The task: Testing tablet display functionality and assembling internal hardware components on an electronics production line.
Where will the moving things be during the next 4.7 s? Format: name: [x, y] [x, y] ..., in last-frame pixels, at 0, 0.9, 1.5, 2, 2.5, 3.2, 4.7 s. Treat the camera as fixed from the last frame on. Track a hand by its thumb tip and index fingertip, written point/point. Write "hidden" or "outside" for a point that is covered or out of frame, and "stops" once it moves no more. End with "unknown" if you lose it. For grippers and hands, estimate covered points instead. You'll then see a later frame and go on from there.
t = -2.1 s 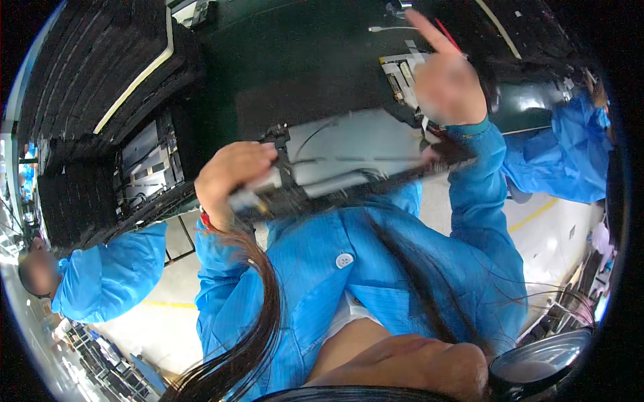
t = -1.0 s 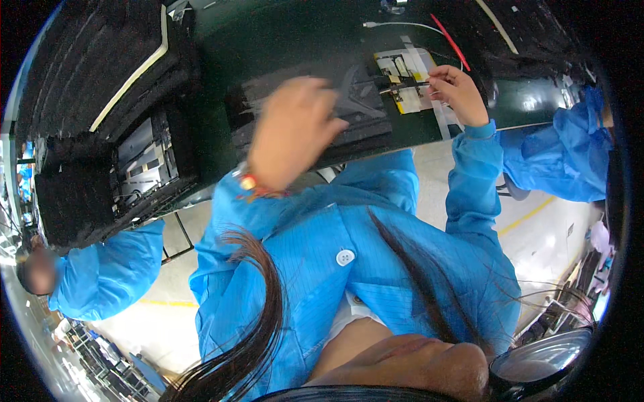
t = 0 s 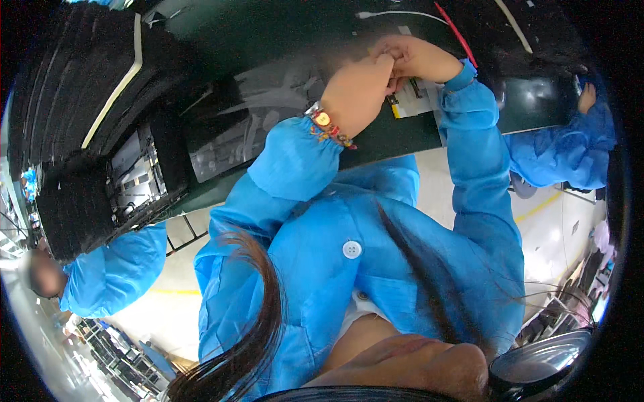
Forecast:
black tablet display panel: [272, 111] [272, 111] [272, 111] [272, 111] [286, 99] [290, 107] [271, 102]
left hand: [390, 90]/[390, 64] [361, 93]/[362, 85] [360, 93]/[361, 86] [361, 92]/[361, 86] [318, 57]/[313, 36] [299, 64]/[295, 48] [357, 82]/[358, 73]
right hand: [386, 72]/[367, 57] [388, 73]/[384, 68] [388, 84]/[386, 73] [387, 84]/[388, 73] [392, 77]/[390, 56] [382, 62]/[375, 61] [383, 56]/[377, 57]

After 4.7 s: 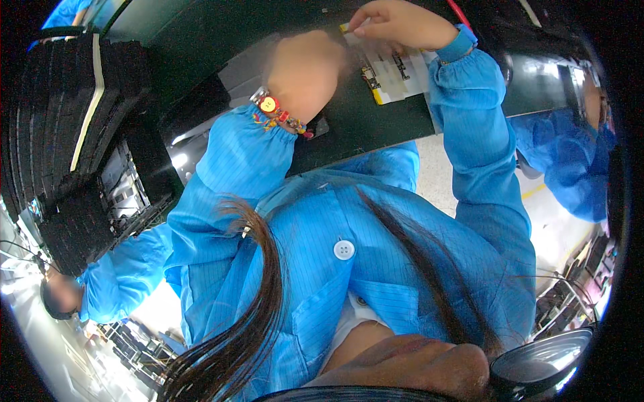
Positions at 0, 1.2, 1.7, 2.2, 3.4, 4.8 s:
black tablet display panel: [247, 95] [247, 95] [247, 95] [247, 95] [262, 108] [266, 82]
left hand: [333, 63]/[334, 53] [349, 64]/[345, 53] [346, 63]/[340, 53] [349, 65]/[344, 52] [190, 134]/[174, 119] [146, 93]/[183, 80]
right hand: [360, 32]/[355, 32] [360, 33]/[355, 33] [355, 32]/[350, 30] [361, 49]/[355, 33] [399, 30]/[385, 14] [422, 18]/outside

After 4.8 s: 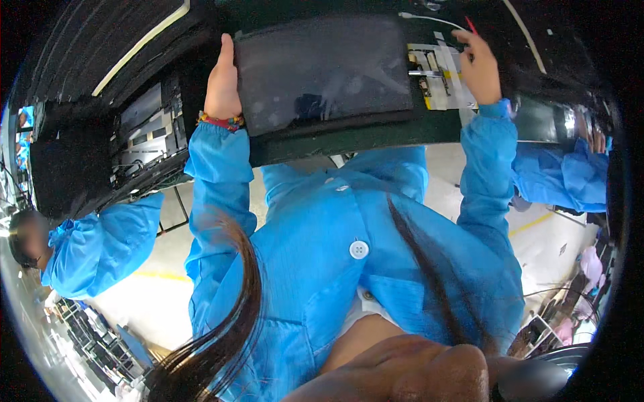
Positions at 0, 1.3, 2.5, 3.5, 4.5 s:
black tablet display panel: [324, 73] [303, 91] [309, 75] stops
left hand: [221, 37]/[256, 43] [219, 56]/[234, 55] [398, 75]/[394, 67] stops
right hand: [462, 52]/[453, 32] [420, 55]/[419, 48] [413, 68]/[414, 61] [425, 57]/[434, 56] [434, 74]/[423, 63]

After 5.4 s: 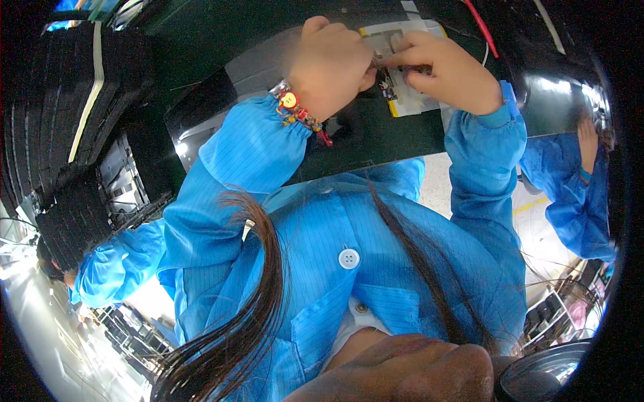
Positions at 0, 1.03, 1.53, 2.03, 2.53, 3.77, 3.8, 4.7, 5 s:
black tablet display panel: [252, 90] [252, 90] [271, 104] [267, 106] [259, 87] stops
left hand: [363, 73]/[358, 58] [332, 79]/[335, 49] [242, 177]/[240, 158] [247, 180]/[243, 167] [260, 147]/[258, 129] [348, 76]/[349, 67] [349, 75]/[350, 67] [359, 71]/[358, 61] [361, 71]/[361, 61]
right hand: [411, 76]/[390, 63] [406, 36]/[398, 26] [401, 24]/[402, 22] [403, 20]/[402, 21] [401, 21]/[403, 23] [364, 65]/[368, 43] [364, 66]/[369, 43] [385, 23]/[397, 25] [387, 25]/[398, 26]

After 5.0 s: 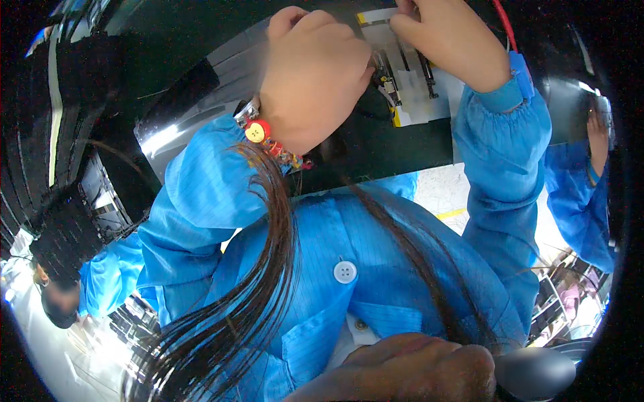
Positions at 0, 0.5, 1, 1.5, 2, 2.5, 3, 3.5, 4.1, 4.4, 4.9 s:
left hand: [366, 66]/[367, 54] [364, 63]/[365, 52] [366, 63]/[369, 53] [359, 63]/[364, 54] [363, 71]/[370, 64] [363, 70]/[369, 63] [358, 66]/[363, 63] [361, 66]/[365, 62] [367, 65]/[370, 62] [370, 64]/[374, 61] [339, 51]/[348, 45]

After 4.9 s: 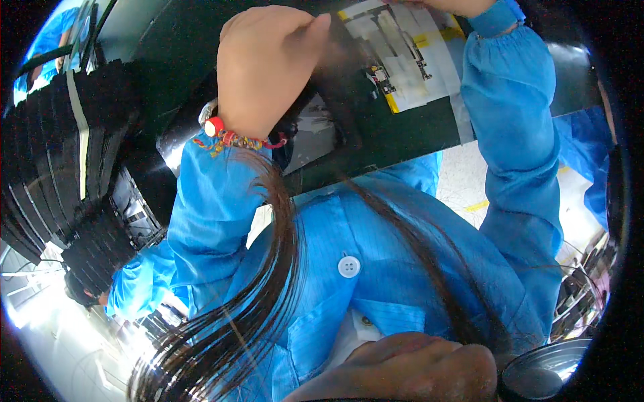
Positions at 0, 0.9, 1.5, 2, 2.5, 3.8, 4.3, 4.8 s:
black tablet display panel: [272, 109] [272, 109] [272, 109] [256, 114] [255, 115] [255, 117] [223, 59] hidden
left hand: [327, 49]/[335, 42] [321, 40]/[331, 30] [262, 57]/[275, 38] [225, 194]/[230, 189] [259, 205]/[267, 200] [306, 182]/[326, 175] [254, 97]/[268, 77] [241, 37]/[251, 12]
right hand: outside outside outside outside outside [351, 46]/[353, 19] [355, 1]/outside outside

